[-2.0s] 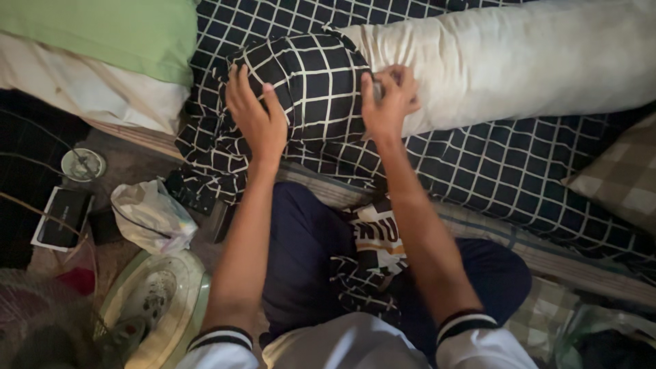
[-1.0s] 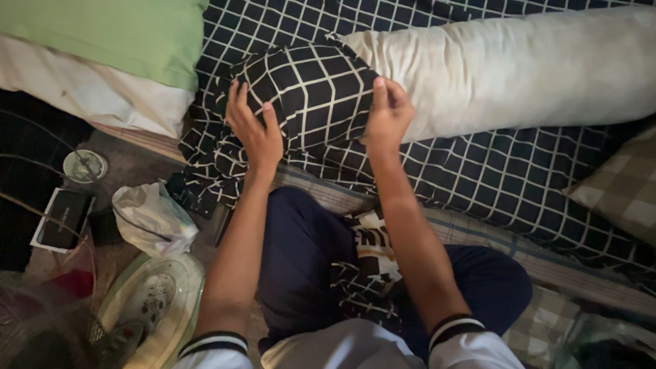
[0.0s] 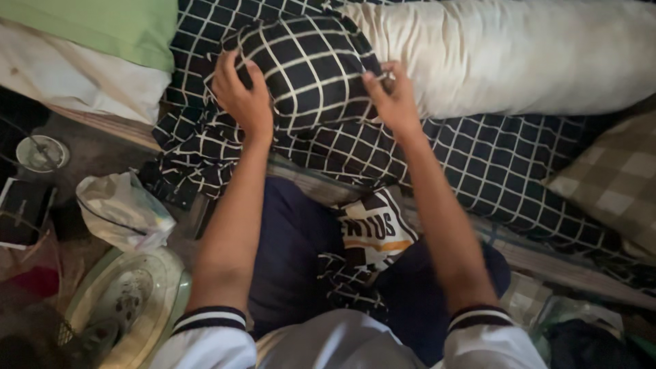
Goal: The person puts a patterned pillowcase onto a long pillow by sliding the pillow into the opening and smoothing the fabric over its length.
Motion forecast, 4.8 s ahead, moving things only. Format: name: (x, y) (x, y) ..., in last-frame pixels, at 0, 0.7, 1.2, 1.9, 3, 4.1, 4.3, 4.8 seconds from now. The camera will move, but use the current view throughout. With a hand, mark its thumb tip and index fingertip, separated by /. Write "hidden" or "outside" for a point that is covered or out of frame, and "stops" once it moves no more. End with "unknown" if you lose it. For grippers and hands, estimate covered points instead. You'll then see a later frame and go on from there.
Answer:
black grid-patterned pillowcase: (292, 82) (299, 79) (297, 79) (290, 71) (282, 66) (307, 93) stops
long white bolster pillow: (477, 59) (485, 61) (483, 53) (464, 53) (464, 57) (486, 62) stops
left hand: (250, 61)/(235, 48) (248, 55)/(237, 43) (263, 66)/(242, 49) (270, 78)/(266, 79) (308, 72)/(306, 82) (269, 55)/(268, 44) (266, 50)/(266, 39) (261, 54)/(260, 45)
right hand: (368, 78)/(376, 77) (378, 120)/(382, 122) (378, 100)/(387, 95) (373, 40)/(378, 57) (367, 64)/(370, 78) (389, 58)/(400, 70) (368, 92)/(385, 97) (393, 89)/(404, 97)

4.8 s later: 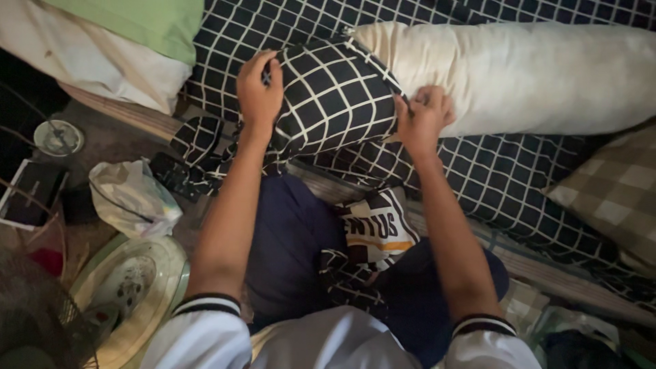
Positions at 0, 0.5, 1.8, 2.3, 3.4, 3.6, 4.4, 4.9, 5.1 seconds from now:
black grid-patterned pillowcase: (316, 103) (315, 80) (324, 59) (324, 105) outside (290, 27) (279, 46) (280, 49) (277, 55)
long white bolster pillow: (484, 80) (495, 77) (495, 58) (501, 92) (497, 38) (492, 60) (484, 69) stops
left hand: (274, 62)/(273, 52) (279, 72)/(268, 42) (274, 35)/(270, 9) (324, 44)/(304, 35) (347, 2)/(330, 21) (358, 81)/(335, 64) (375, 84)/(363, 83) (355, 48)/(339, 36) (348, 62)/(338, 52)
right hand: (397, 102)/(408, 111) (378, 116)/(393, 113) (408, 72)/(411, 76) (379, 156)/(385, 161) (423, 70)/(449, 51) (404, 83)/(420, 63) (400, 110)/(407, 95) (397, 109)/(406, 97) (384, 60)/(398, 29)

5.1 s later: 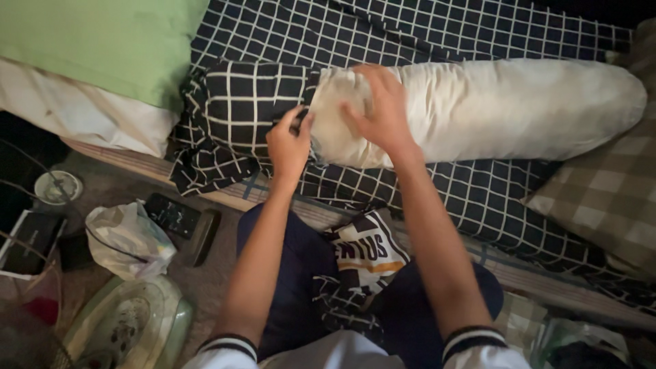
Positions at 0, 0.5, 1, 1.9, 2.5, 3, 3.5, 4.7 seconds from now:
black grid-patterned pillowcase: (244, 115) (250, 127) (250, 130) (245, 144) (257, 137) (268, 125) (244, 124) (231, 104)
long white bolster pillow: (439, 113) (447, 125) (441, 123) (447, 128) (454, 123) (445, 122) (446, 120) (409, 109)
left hand: (311, 114)/(302, 106) (350, 126)/(349, 119) (336, 157)/(331, 136) (285, 133)/(286, 132) (233, 126)/(215, 119) (257, 98)/(256, 105) (261, 91)/(257, 88) (242, 128)/(232, 120)
right hand: (344, 110)/(352, 82) (324, 165)/(330, 129) (333, 155)/(330, 130) (335, 157)/(342, 119) (336, 166)/(343, 133) (334, 150)/(347, 118) (340, 140)/(350, 103) (268, 134)/(261, 103)

